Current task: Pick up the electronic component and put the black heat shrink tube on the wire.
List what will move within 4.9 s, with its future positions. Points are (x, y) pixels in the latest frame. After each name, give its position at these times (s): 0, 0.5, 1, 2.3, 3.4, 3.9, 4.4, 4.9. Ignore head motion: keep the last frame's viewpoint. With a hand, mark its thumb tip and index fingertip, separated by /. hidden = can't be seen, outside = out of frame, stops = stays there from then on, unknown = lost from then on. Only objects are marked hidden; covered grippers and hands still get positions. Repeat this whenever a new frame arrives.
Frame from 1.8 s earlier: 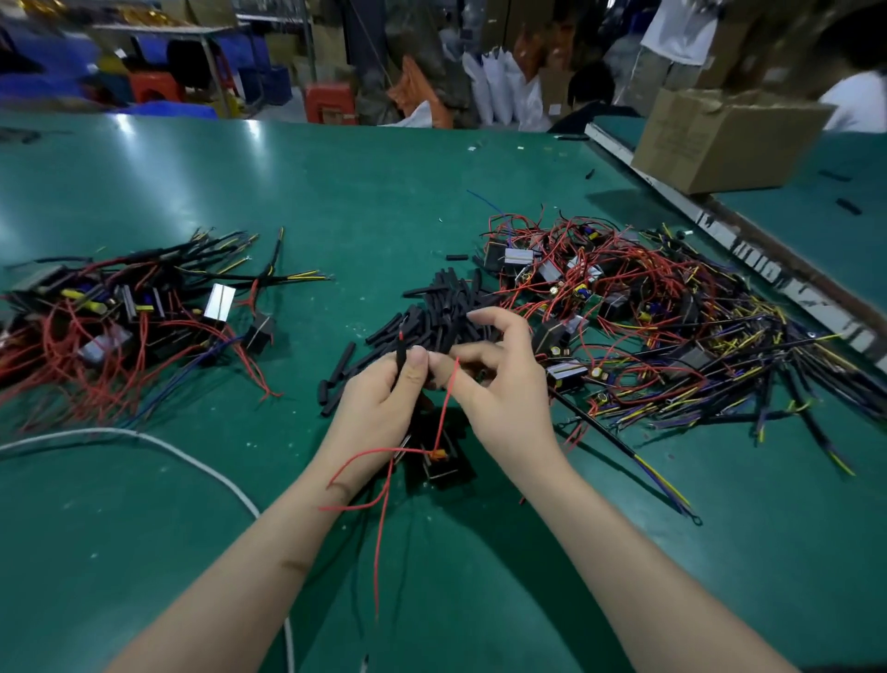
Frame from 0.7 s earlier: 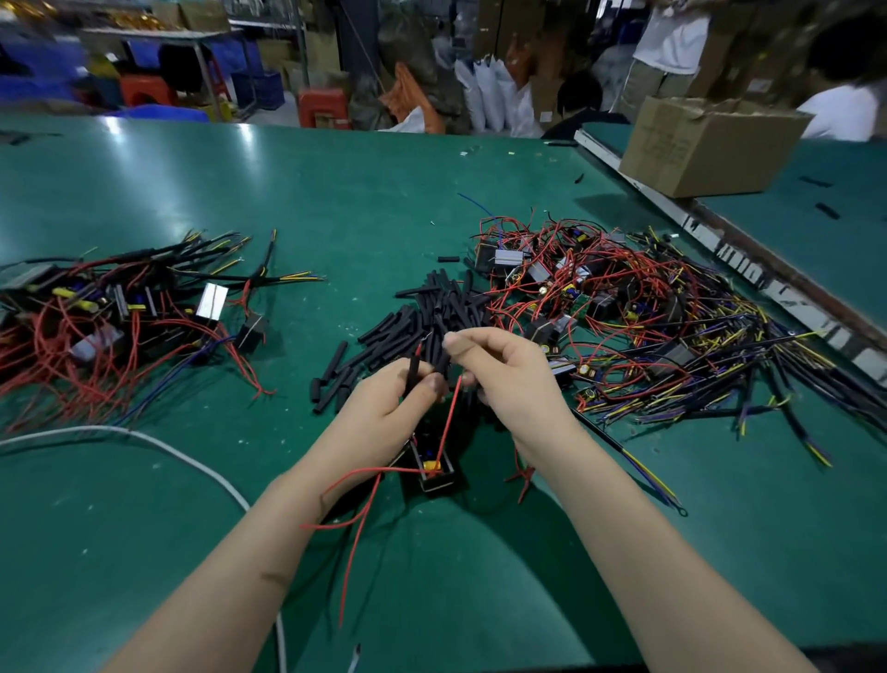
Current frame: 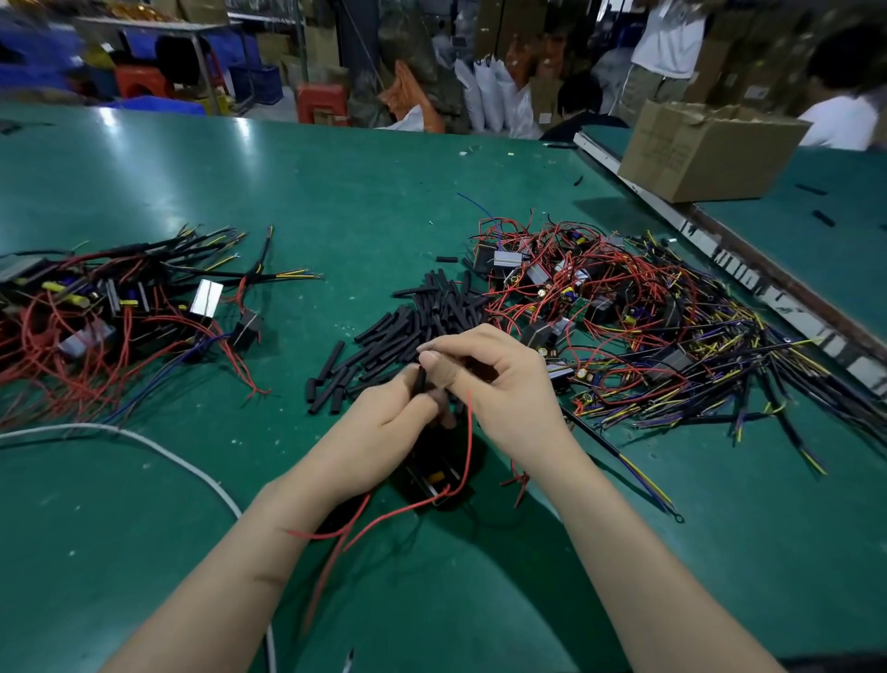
electronic component assembly with red wires: (435, 477) (438, 485) (437, 491) (426, 489) (423, 505) (422, 500) (391, 495) (384, 485)
black heat shrink tube: (420, 380) (432, 387) (456, 393) hidden hidden hidden hidden (403, 397)
black-sleeved cable with yellow and purple wires: (610, 448) (610, 448) (582, 452) (491, 387) (509, 393) (596, 441) (591, 428) (588, 434)
left hand: (443, 387)/(450, 402) (451, 383)/(450, 420) (441, 372)/(481, 366) (449, 370)/(453, 369) (439, 368)/(445, 367) (465, 390)/(462, 383) (446, 383)/(458, 393) (427, 365)/(432, 405)
right hand: (427, 357)/(418, 347) (496, 348)/(494, 331) (521, 366)/(509, 351) (460, 363)/(454, 365) (460, 366)/(455, 387) (469, 359)/(469, 360) (470, 362)/(465, 363) (459, 366)/(460, 372)

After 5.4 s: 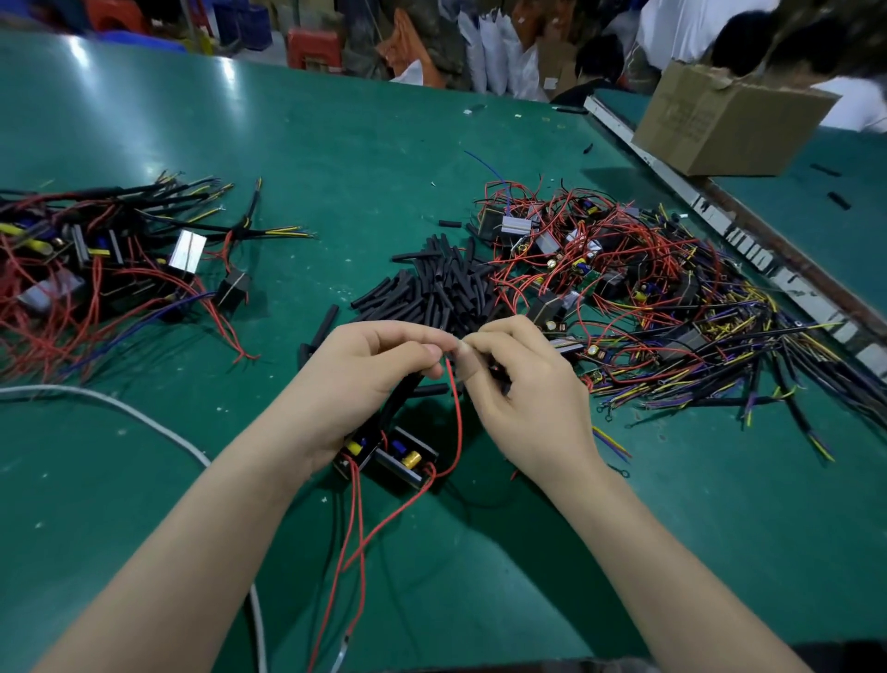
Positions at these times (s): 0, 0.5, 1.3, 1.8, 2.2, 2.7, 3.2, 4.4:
black-sleeved cable with yellow and purple wires: (600, 436) (602, 433) (552, 394) (524, 371) (609, 424) (625, 412) hidden (514, 380)
left hand: (437, 349)/(461, 347) (451, 346)/(462, 354) (437, 351)/(454, 351) (453, 335)/(461, 352) (458, 342)/(460, 353) (455, 350)/(449, 356) stops
right hand: (463, 341)/(461, 349) (474, 336)/(467, 337) (466, 346)/(460, 360) (477, 332)/(467, 351) (480, 336)/(467, 323) (469, 349)/(467, 341) (473, 349)/(466, 368) (455, 365)/(458, 374)

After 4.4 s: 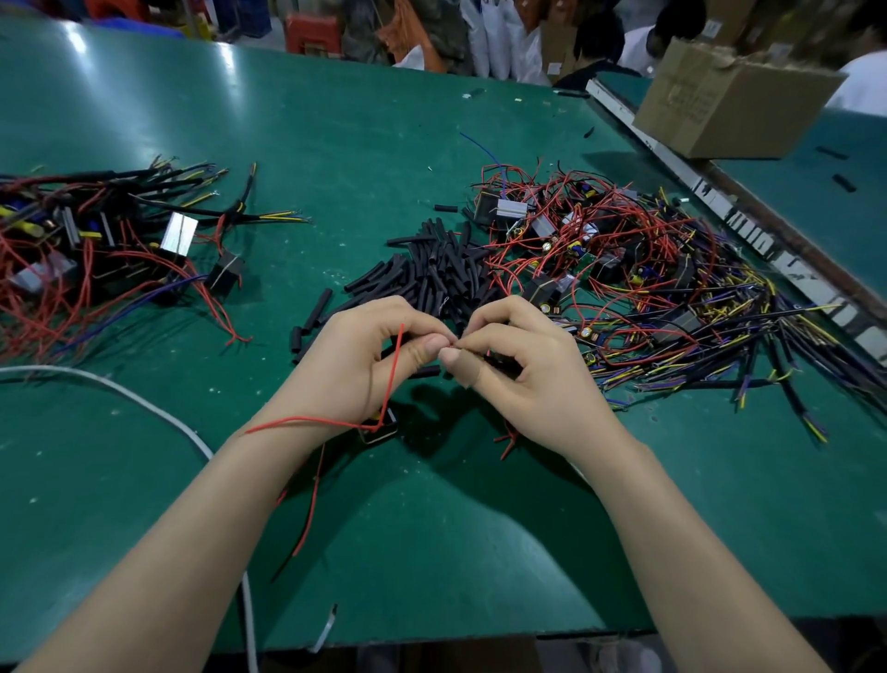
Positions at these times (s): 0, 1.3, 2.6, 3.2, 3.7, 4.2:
black-sleeved cable with yellow and purple wires: (504, 364) (500, 359) (508, 354) (603, 421) (604, 422) (500, 354)
right hand: (445, 349)/(449, 358) (480, 312)/(453, 319) (462, 322)/(463, 304) (467, 337)/(449, 338) (450, 341)/(453, 353) (460, 348)/(451, 336)

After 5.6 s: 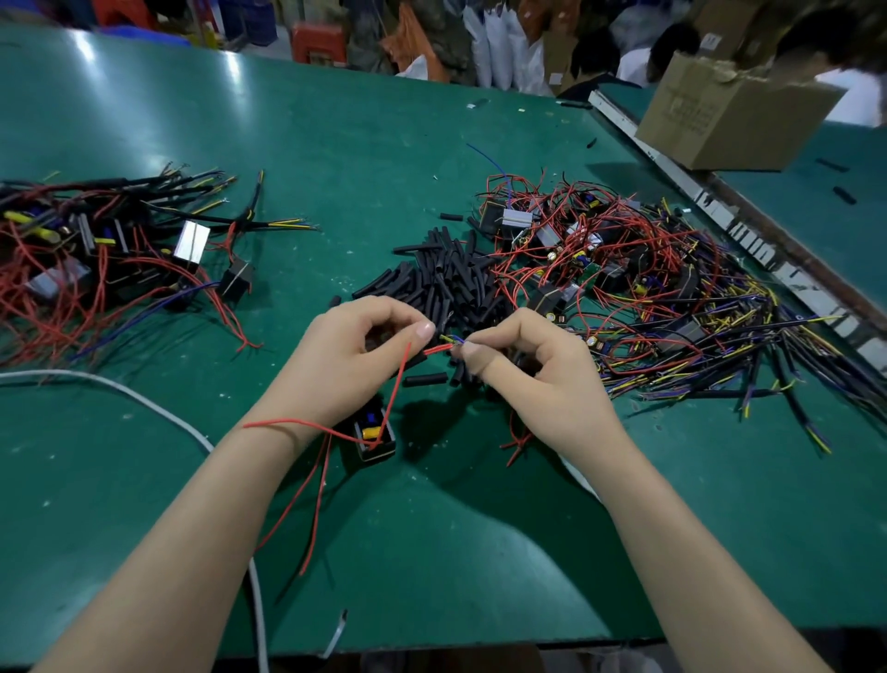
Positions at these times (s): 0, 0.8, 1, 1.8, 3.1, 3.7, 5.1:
electronic component assembly with red wires: (371, 430) (360, 447) (360, 452) (369, 444) (373, 452) (377, 452) (381, 451)
black-sleeved cable with yellow and purple wires: (523, 362) (466, 385) (461, 384) (609, 444) (595, 402) (603, 405) (476, 373)
left hand: (431, 324)/(433, 336) (434, 339)/(434, 349) (448, 351)/(439, 360) (452, 352)/(446, 349) (464, 365)/(444, 363) (460, 352)/(466, 352) (455, 347)/(462, 347)
right hand: (465, 347)/(469, 355) (456, 364)/(445, 375) (456, 374)/(449, 374) (462, 353)/(455, 359) (462, 341)/(459, 358) (471, 344)/(460, 350) (469, 351)/(458, 342)

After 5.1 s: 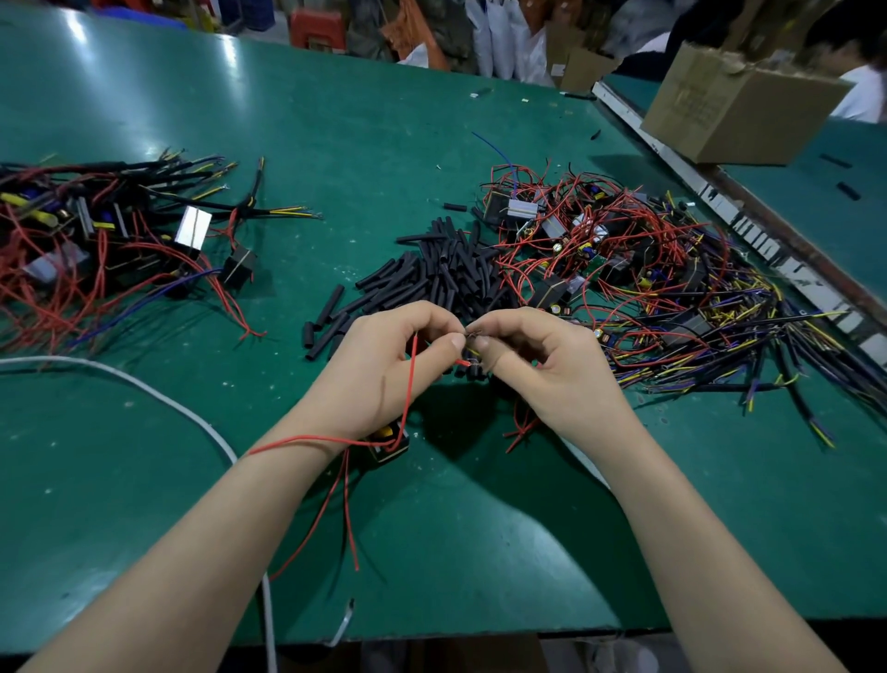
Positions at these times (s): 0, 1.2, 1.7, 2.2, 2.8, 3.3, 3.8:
black-sleeved cable with yellow and purple wires: (482, 364) (541, 419) (530, 403) (478, 367) (480, 360) (625, 440) (472, 357)
right hand: (476, 342)/(465, 332) (483, 326)/(474, 345) (479, 315)/(466, 344) (470, 338)/(463, 347) (473, 327)/(469, 349) (478, 340)/(467, 348) (473, 329)/(469, 344)

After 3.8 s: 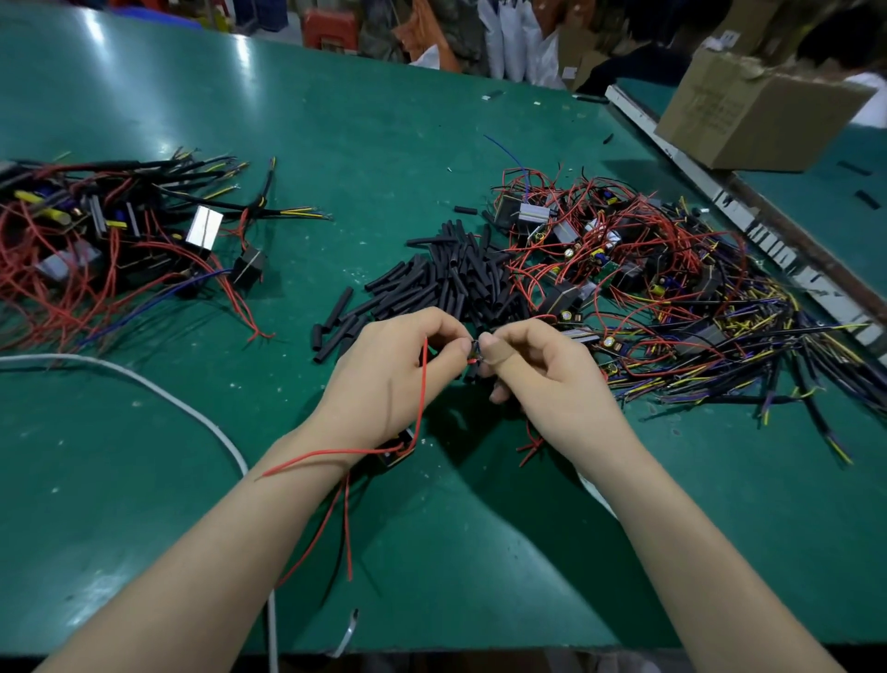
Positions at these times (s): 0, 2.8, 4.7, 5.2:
black-sleeved cable with yellow and purple wires: (482, 362) (640, 451) hidden (482, 367)
right hand: (484, 334)/(480, 348) (492, 359)/(467, 357) (479, 359)/(474, 357) (477, 355)/(477, 351)

